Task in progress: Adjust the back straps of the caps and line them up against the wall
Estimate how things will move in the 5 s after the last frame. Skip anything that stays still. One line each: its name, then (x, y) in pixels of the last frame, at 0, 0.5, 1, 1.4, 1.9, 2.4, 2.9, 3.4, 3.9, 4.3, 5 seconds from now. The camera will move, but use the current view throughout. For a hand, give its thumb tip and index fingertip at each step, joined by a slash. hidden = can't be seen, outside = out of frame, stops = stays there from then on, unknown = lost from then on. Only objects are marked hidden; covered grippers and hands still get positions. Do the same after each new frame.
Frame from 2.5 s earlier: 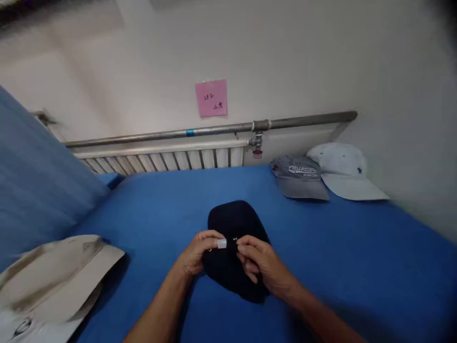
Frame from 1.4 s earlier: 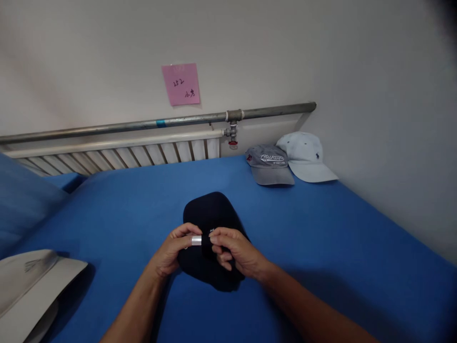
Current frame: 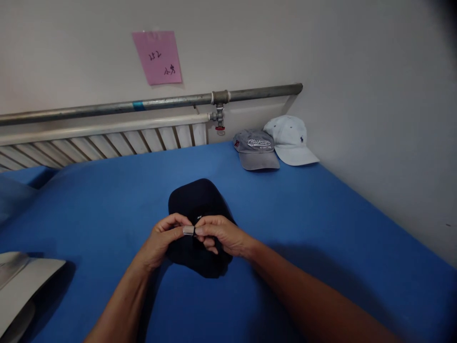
navy baseball cap: (199, 224) (199, 225) (201, 224) (200, 226) (201, 226) (202, 227) (202, 228) (203, 229) (202, 232) (200, 236) (198, 240)
left hand: (188, 228)/(187, 226) (187, 225)/(187, 222) (187, 224)/(187, 222) (191, 224)/(187, 226) (189, 224)/(187, 223) (188, 230)/(187, 225) (188, 232)/(184, 227) (188, 233)/(184, 230) (185, 236)/(179, 231) (179, 224)/(184, 232) (183, 246)/(169, 247)
right hand: (195, 230)/(198, 234) (196, 227)/(199, 231) (197, 226)/(200, 229) (196, 227)/(199, 230) (200, 224)/(199, 226) (201, 231)/(199, 221) (199, 233)/(198, 225) (202, 235)/(198, 224) (200, 240)/(196, 227) (191, 240)/(190, 231) (189, 249)/(191, 242)

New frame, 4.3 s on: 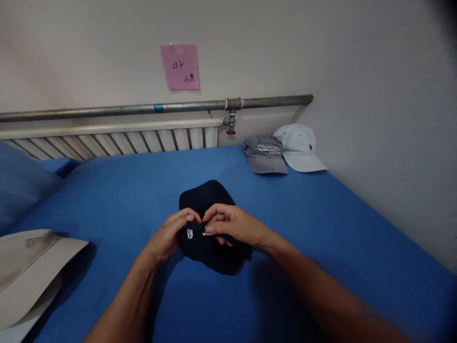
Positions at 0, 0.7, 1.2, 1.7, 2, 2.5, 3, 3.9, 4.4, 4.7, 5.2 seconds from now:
navy baseball cap: (213, 227) (211, 230) (211, 229) (211, 228) (210, 229) (210, 227) (205, 239) (206, 237) stops
left hand: (195, 214)/(198, 223) (198, 234)/(185, 234) (200, 247)/(192, 249) (200, 243)/(193, 245) (199, 240)/(192, 242) (193, 237)/(189, 232) (195, 247)/(204, 236) (193, 235)/(199, 219) (203, 238)/(203, 220) (205, 239)/(206, 220) (207, 237)/(204, 222)
right hand: (206, 229)/(204, 222) (203, 236)/(205, 232) (204, 246)/(204, 247) (201, 239)/(206, 243) (203, 234)/(208, 241) (211, 222)/(213, 228) (208, 238)/(202, 225) (209, 240)/(207, 241) (210, 245)/(213, 250) (211, 243)/(212, 249) (213, 241)/(211, 245)

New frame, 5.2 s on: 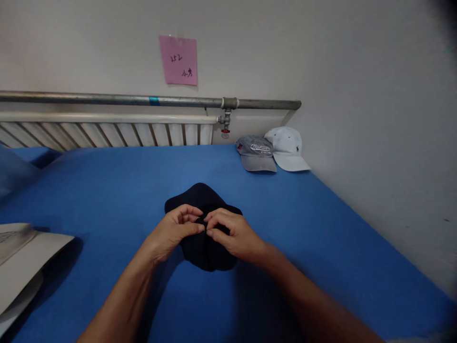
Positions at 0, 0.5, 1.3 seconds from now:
right hand: (210, 231)/(209, 234) (213, 231)/(206, 219) (211, 228)/(212, 232)

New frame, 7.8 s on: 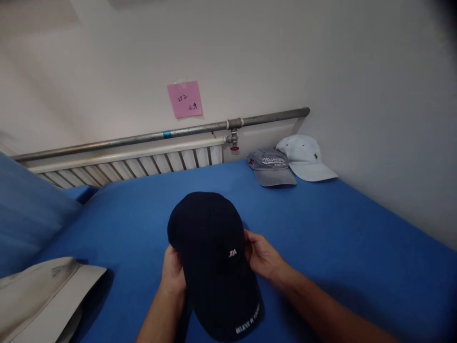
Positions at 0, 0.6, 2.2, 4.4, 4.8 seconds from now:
navy baseball cap: (214, 261) (215, 253) (226, 247) (239, 170) (238, 171)
right hand: (236, 233)/(237, 230) (246, 218)/(243, 223) (271, 203)/(251, 220) (250, 181)/(258, 184) (255, 188)/(257, 184)

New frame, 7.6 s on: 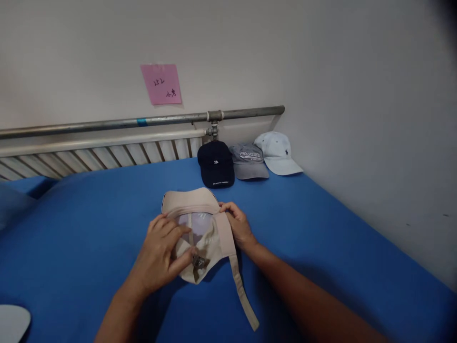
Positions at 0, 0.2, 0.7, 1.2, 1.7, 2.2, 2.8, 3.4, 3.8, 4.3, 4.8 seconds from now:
beige baseball cap: (196, 232) (193, 227) (136, 282) hidden hidden hidden hidden hidden hidden hidden hidden
left hand: (191, 251)/(193, 234) (181, 260)/(184, 245) (167, 243)/(168, 243) (174, 240)/(173, 242) (175, 239)/(176, 241) (169, 243)/(171, 247) (172, 245)/(172, 249) (177, 244)/(176, 250) (178, 244)/(177, 250) (180, 248)/(178, 255) (179, 251)/(175, 259)
right hand: (221, 213)/(222, 213) (220, 213)/(220, 213) (238, 272)/(221, 274) (189, 237)/(184, 238) (193, 232)/(195, 235) (187, 242)/(189, 246) (186, 247)/(188, 251) (184, 247)/(187, 250) (187, 249)/(189, 243) (188, 253)/(187, 241) (186, 260)/(180, 254)

